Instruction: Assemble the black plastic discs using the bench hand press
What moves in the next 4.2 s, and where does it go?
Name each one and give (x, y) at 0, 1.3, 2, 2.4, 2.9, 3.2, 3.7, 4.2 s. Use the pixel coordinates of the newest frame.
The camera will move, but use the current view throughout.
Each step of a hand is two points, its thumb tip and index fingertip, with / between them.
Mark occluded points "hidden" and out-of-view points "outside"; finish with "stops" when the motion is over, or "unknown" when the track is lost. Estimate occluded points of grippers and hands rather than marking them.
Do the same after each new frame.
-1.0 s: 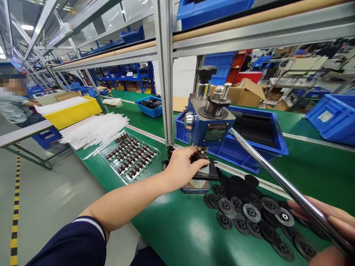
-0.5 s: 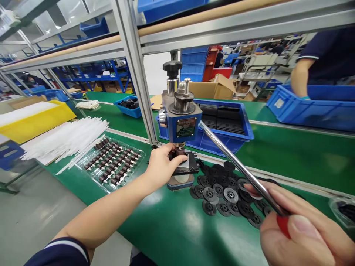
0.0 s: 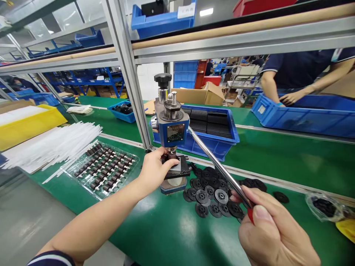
steel press lever with red grip: hidden (218, 167) (214, 97) stops
rotor shaft with black disc: (168, 157) (166, 159) (173, 233) (174, 237) (174, 239) (174, 240) (177, 242) (179, 243)
small black plastic disc: hidden hidden (175, 231) (177, 237) (176, 239) (177, 241) (181, 244) (183, 244)
left hand: (176, 159)/(173, 157) (177, 158)/(169, 160) (171, 218)/(174, 227) (170, 224)/(176, 224) (170, 226)/(175, 224) (170, 226)/(176, 225) (174, 238)/(176, 227) (175, 239)/(177, 229)

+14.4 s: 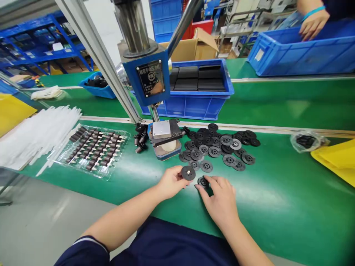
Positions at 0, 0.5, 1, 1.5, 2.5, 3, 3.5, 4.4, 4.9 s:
rotor shaft with black disc: (187, 174) (186, 173) (188, 181) (188, 182) (186, 181) (187, 181) (186, 178) stops
small black plastic disc: (203, 182) (204, 181) (194, 184) (193, 184) (191, 183) (192, 182) (188, 178) stops
rotor shaft with black disc: (188, 132) (188, 132) (188, 132) (188, 132) (188, 132) (188, 132) (188, 132) (199, 136) (210, 182)
right hand: (198, 185)/(205, 177) (200, 184)/(206, 175) (196, 191)/(197, 176) (194, 189)/(194, 178) (192, 188)/(192, 177) (191, 188)/(193, 175) (198, 144)/(201, 140) (193, 140)/(201, 131) (207, 192)/(228, 176)

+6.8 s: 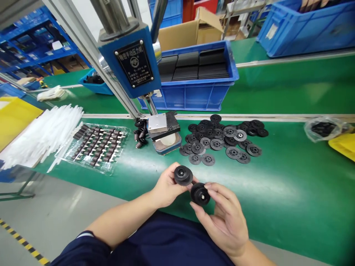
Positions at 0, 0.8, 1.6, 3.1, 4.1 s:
rotor shaft with black disc: (183, 177) (183, 177) (180, 182) (177, 178) (175, 178)
rotor shaft with black disc: (200, 194) (199, 194) (192, 201) (189, 196) (189, 196)
left hand: (195, 186)/(187, 178) (194, 187)/(187, 179) (190, 192)/(183, 184) (186, 186)/(182, 181) (185, 187)/(180, 180)
right hand: (199, 203)/(211, 191) (199, 203)/(208, 191) (200, 203)/(201, 208) (200, 199)/(197, 203) (192, 207)/(191, 191)

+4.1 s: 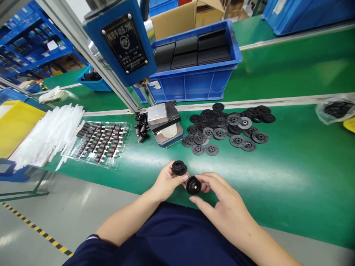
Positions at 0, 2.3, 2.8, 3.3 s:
rotor shaft with black disc: (179, 169) (117, 148) (135, 128) (143, 99)
small black plastic disc: (178, 166) (119, 148) (139, 126) (143, 95)
left hand: (189, 177)/(184, 171) (126, 150)/(125, 141) (134, 129)/(130, 124) (155, 101)/(150, 95)

